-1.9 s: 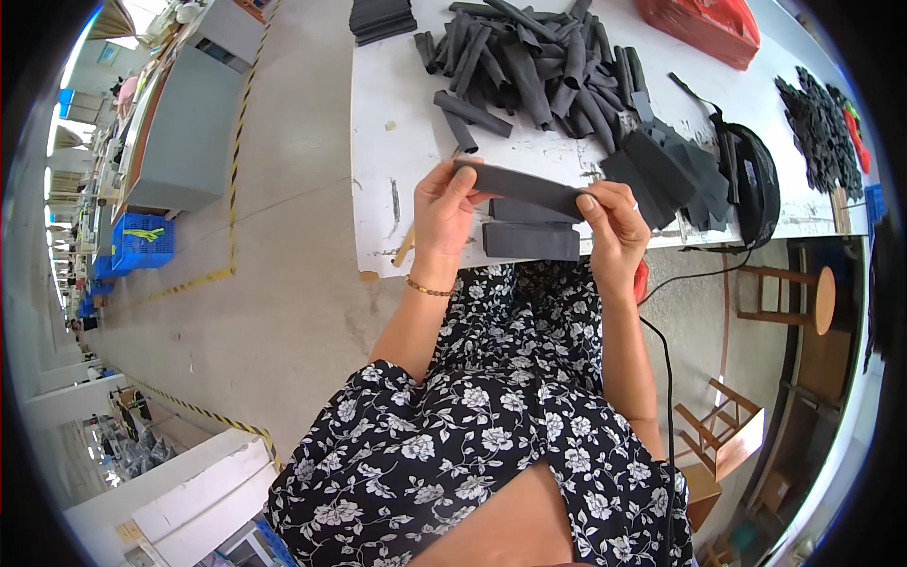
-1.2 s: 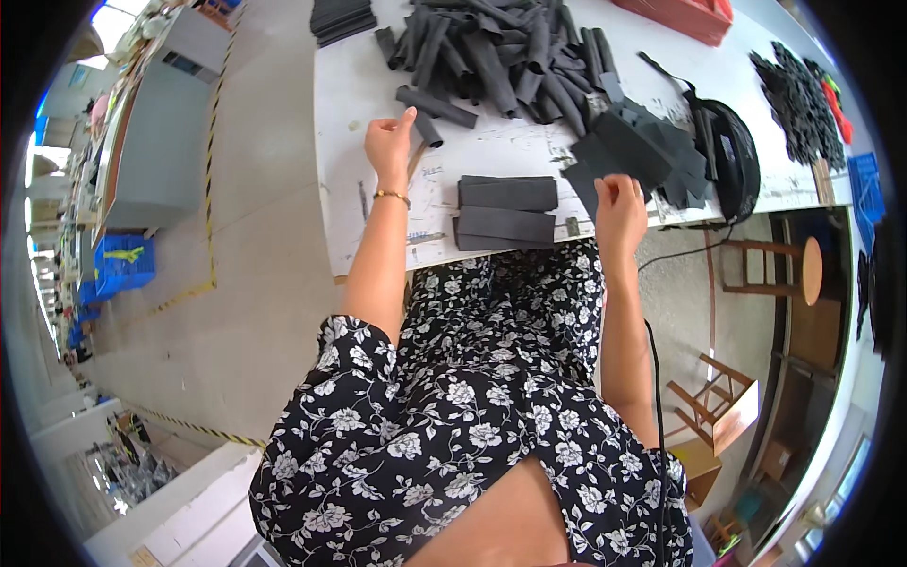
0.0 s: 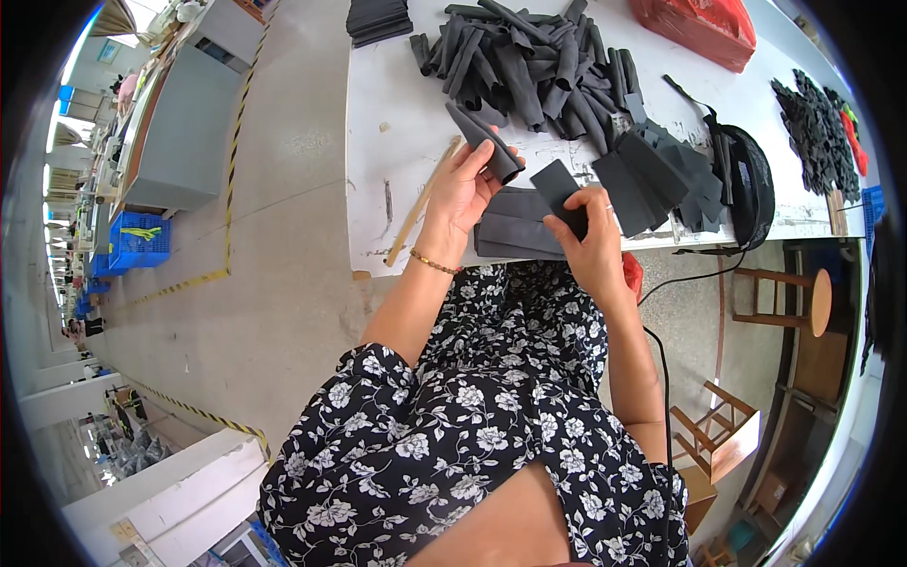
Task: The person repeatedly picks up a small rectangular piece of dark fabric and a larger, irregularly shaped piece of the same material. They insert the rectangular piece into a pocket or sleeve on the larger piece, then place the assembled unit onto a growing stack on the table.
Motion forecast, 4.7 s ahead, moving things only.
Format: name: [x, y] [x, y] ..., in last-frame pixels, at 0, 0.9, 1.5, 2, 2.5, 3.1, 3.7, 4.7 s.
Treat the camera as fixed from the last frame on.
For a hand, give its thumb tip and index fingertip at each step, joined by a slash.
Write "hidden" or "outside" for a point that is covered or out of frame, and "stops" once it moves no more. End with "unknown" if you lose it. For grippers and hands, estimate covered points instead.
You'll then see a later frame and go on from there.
dark fabric sleeve: [485, 142] [493, 148] [450, 149] [463, 159] [471, 160] [477, 155] [489, 170] [518, 202]
dark rectangular insert: [563, 196] [553, 185] [532, 202] [541, 194] hidden hidden hidden hidden
left hand: [483, 140]/[494, 131] [520, 158]/[513, 144] [510, 153]/[533, 155] [497, 145]/[520, 142] [493, 141]/[520, 138] [491, 135]/[520, 129] [438, 156]/[446, 148] [468, 172]/[468, 167]
right hand: [552, 220]/[575, 199] [559, 204]/[562, 169] [533, 216]/[542, 189] [542, 215]/[547, 200] [551, 198]/[554, 193] [539, 188]/[549, 190] [554, 192]/[559, 188] [571, 199]/[569, 204]

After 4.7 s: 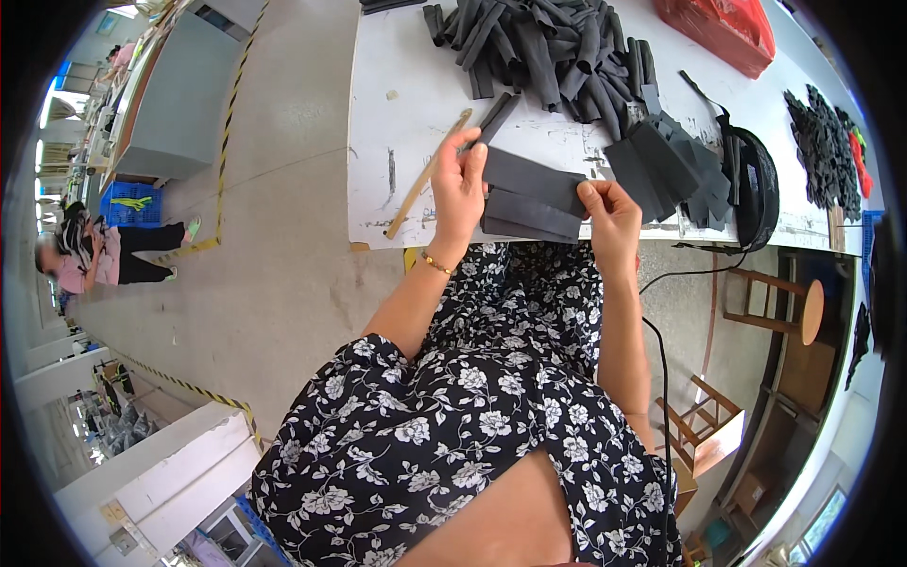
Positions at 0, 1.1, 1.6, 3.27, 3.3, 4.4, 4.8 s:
dark fabric sleeve: [495, 120] [476, 113] [489, 110] [478, 114] [483, 117] [502, 131] [502, 130]
dark rectangular insert: hidden [626, 176] [586, 170] [556, 161] [555, 164] hidden hidden
left hand: [483, 145]/[482, 140] [468, 111]/[459, 102] [492, 101]/[501, 103] [533, 120]/[559, 122] [534, 121]/[560, 123] [528, 114]/[552, 113] [521, 111]/[549, 109]
right hand: [585, 183]/[582, 188] [641, 188]/[638, 178] [577, 189]/[594, 168] [554, 189]/[566, 169] [553, 188]/[564, 168] [575, 173]/[579, 170] [567, 172]/[573, 167]

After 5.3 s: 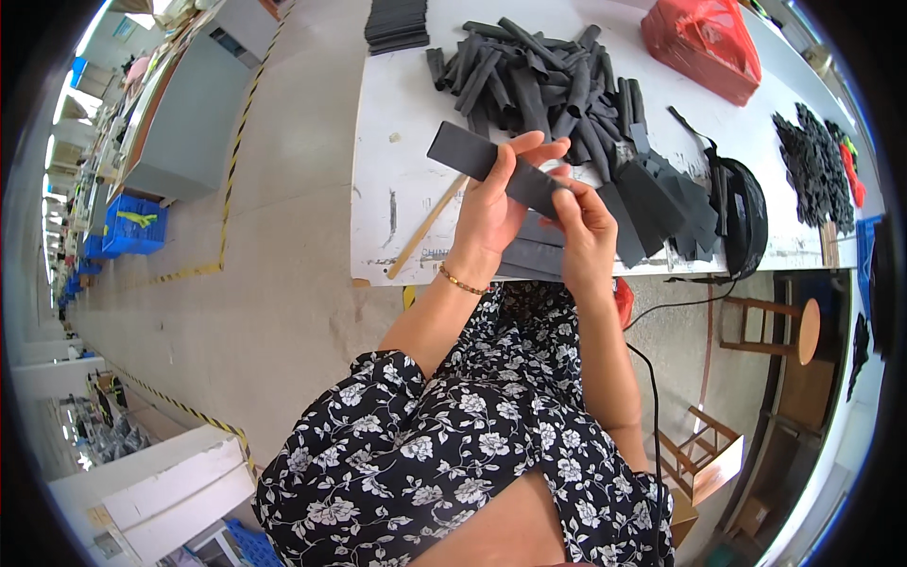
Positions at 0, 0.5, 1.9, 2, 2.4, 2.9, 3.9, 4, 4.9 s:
dark fabric sleeve: [496, 167] [495, 193] [525, 205] [532, 220] [546, 257] [529, 252] [537, 226] stops
dark fabric sleeve: hidden hidden hidden hidden hidden hidden hidden [462, 61] [494, 167]
dark rectangular insert: hidden hidden hidden hidden hidden hidden [609, 211] [606, 211] [568, 215]
left hand: [486, 142]/[527, 136] [446, 160]/[457, 151] [490, 179]/[495, 185] [503, 188]/[508, 193] [538, 219]/[539, 221] [538, 215]/[542, 225] [467, 79]/[464, 75] [466, 75]/[461, 71] [497, 151]/[504, 160]
right hand: [563, 194]/[559, 191] [554, 213]/[556, 207] [611, 223]/[589, 220] [601, 212]/[587, 203] [554, 210]/[547, 201] [568, 213]/[565, 212] [609, 234]/[623, 225] [604, 237]/[614, 230] [566, 238]/[581, 214]

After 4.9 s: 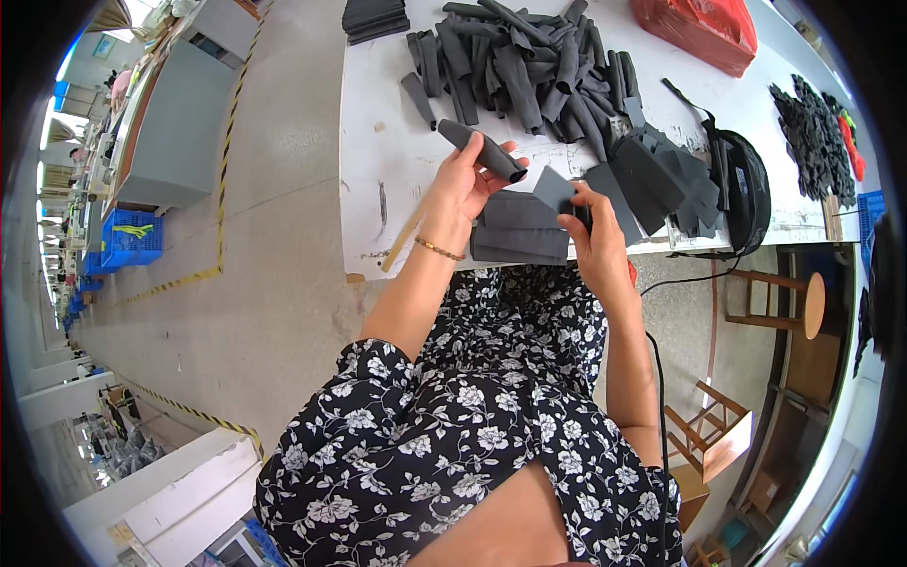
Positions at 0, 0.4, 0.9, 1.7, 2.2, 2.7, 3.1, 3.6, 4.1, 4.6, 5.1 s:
dark fabric sleeve: [482, 150] [487, 149] [494, 156] [450, 148] [478, 160] [477, 166] [477, 168] [467, 147] [488, 176] [495, 181] [481, 181]
dark rectangular insert: [561, 196] [553, 201] [550, 184] [537, 193] hidden hidden hidden hidden hidden hidden hidden
left hand: [484, 134]/[492, 142] [497, 139]/[498, 141] [515, 147]/[506, 143] [513, 148]/[534, 149] [501, 140]/[526, 136] [509, 148]/[535, 147] [509, 149]/[534, 146] [467, 128]/[505, 110] [446, 157]/[454, 149] [439, 154]/[455, 143] [436, 159]/[450, 155]
right hand: [561, 219]/[575, 194] [559, 220]/[565, 193] [567, 200]/[567, 180] [542, 215]/[551, 192] [549, 206]/[557, 203] [552, 203]/[558, 200] [551, 203]/[557, 197] [567, 183]/[567, 174] [556, 197]/[564, 186] [562, 197]/[568, 185] [558, 215]/[565, 199]

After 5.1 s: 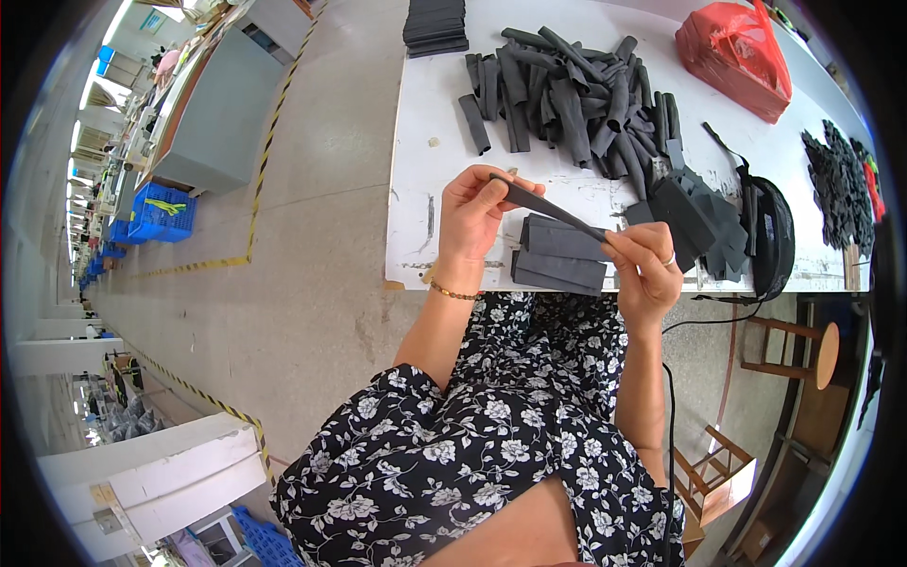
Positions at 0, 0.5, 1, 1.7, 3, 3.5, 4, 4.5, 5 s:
dark fabric sleeve: [550, 208] [549, 214] [566, 266] [571, 273] stops
dark fabric sleeve: [475, 123] [475, 123] [475, 123] [478, 124] [530, 174] [541, 176] [547, 181] [531, 176] [517, 182]
dark rectangular insert: hidden hidden hidden [635, 225] [596, 243] [601, 229] [596, 215] [597, 208] [587, 236]
left hand: [496, 181]/[508, 179] [491, 183]/[499, 179] [522, 232]/[518, 235] [477, 115]/[459, 124] [525, 167]/[539, 164] [539, 171]/[555, 167] [552, 178]/[563, 170] [567, 191]/[562, 160] [575, 193]/[595, 193]
right hand: [602, 248]/[611, 233] [596, 251]/[603, 240] [605, 261]/[608, 257] [633, 244]/[640, 236] [586, 258]/[604, 245] [594, 245]/[606, 204] [606, 231]/[605, 204] [599, 233]/[614, 193] [583, 246]/[596, 221]

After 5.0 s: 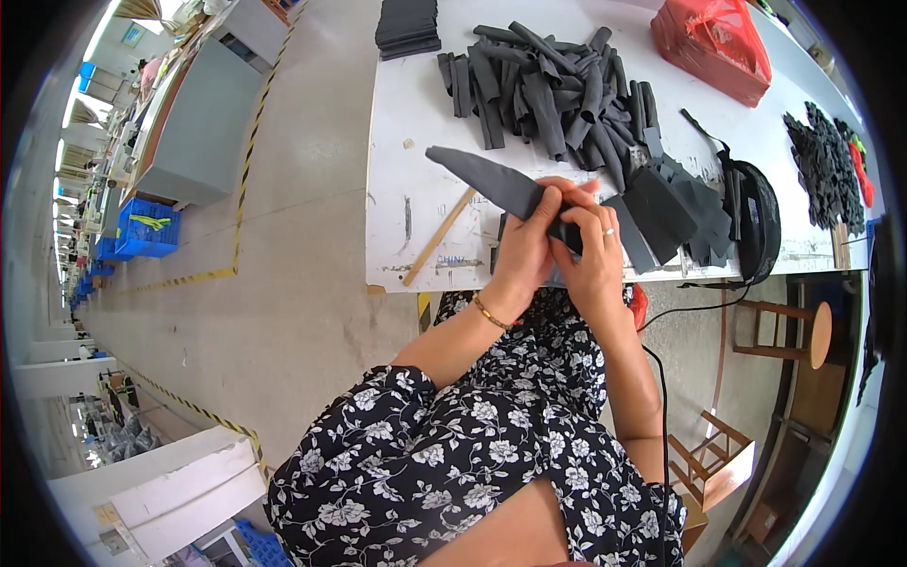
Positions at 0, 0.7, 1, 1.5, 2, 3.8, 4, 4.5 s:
dark fabric sleeve: [489, 180] [505, 186] [513, 186] [516, 186] [493, 175] [540, 268] stops
dark fabric sleeve: [490, 122] [490, 122] [490, 122] [490, 122] [490, 122] [490, 122] [488, 128] [491, 161]
left hand: [550, 188]/[571, 187] [514, 162]/[539, 156] [535, 171]/[558, 168] [539, 175]/[561, 171] [511, 157]/[544, 139] [467, 139]/[466, 146] [474, 120]/[471, 124] [495, 153]/[493, 154]
right hand: [562, 241]/[573, 216] [575, 238]/[581, 227] [575, 228]/[580, 225] [575, 225]/[579, 221] [581, 207]/[586, 202] [626, 235]/[641, 229] [610, 242]/[620, 233] [640, 215]/[646, 204]

